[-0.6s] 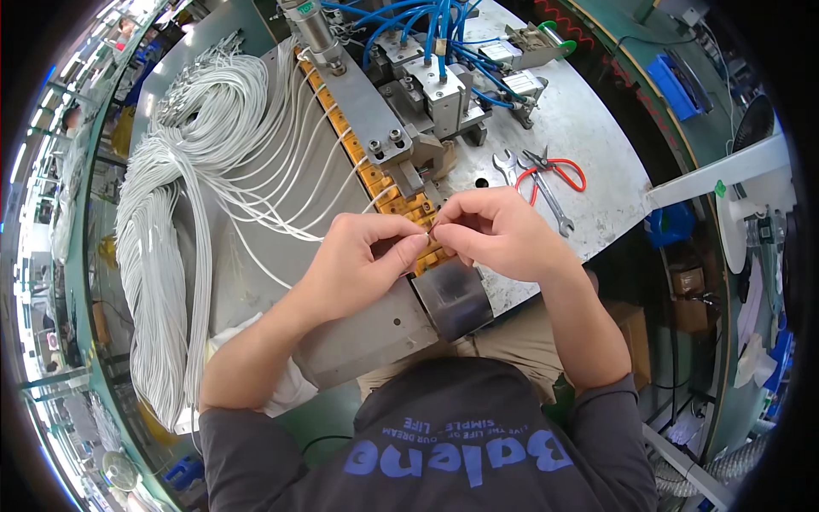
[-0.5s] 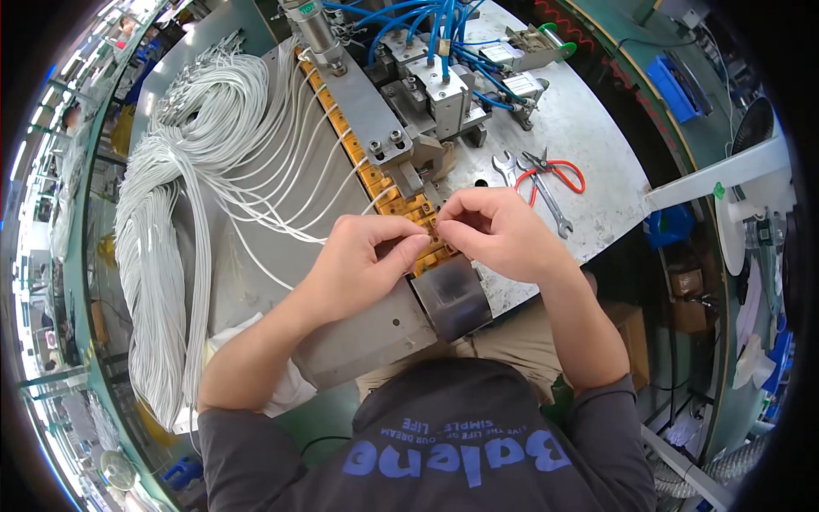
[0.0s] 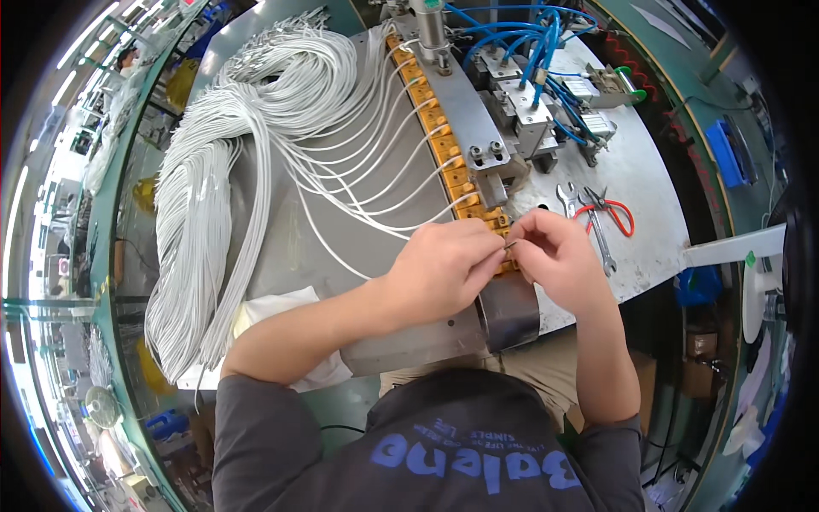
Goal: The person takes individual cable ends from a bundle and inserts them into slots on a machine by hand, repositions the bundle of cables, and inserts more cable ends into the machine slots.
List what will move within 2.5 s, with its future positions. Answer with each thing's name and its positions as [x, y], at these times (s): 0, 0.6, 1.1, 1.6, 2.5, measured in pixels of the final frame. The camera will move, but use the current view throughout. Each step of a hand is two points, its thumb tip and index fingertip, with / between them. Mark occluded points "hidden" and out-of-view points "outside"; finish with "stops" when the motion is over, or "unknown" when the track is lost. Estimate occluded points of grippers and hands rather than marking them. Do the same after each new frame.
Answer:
white cable: [388, 230] [375, 218] [368, 221] [380, 218] [380, 218]
white cable: [338, 260] [338, 260] [338, 260] [369, 224] [379, 225]
left hand: [498, 255]/[500, 251] [477, 247]/[473, 244] [456, 252]/[458, 244] [474, 250]/[474, 241] [486, 246]/[485, 242]
right hand: [516, 246]/[514, 248] [518, 233]/[521, 245] [509, 218]/[512, 231] [500, 250]/[496, 241] [505, 242]/[503, 246]

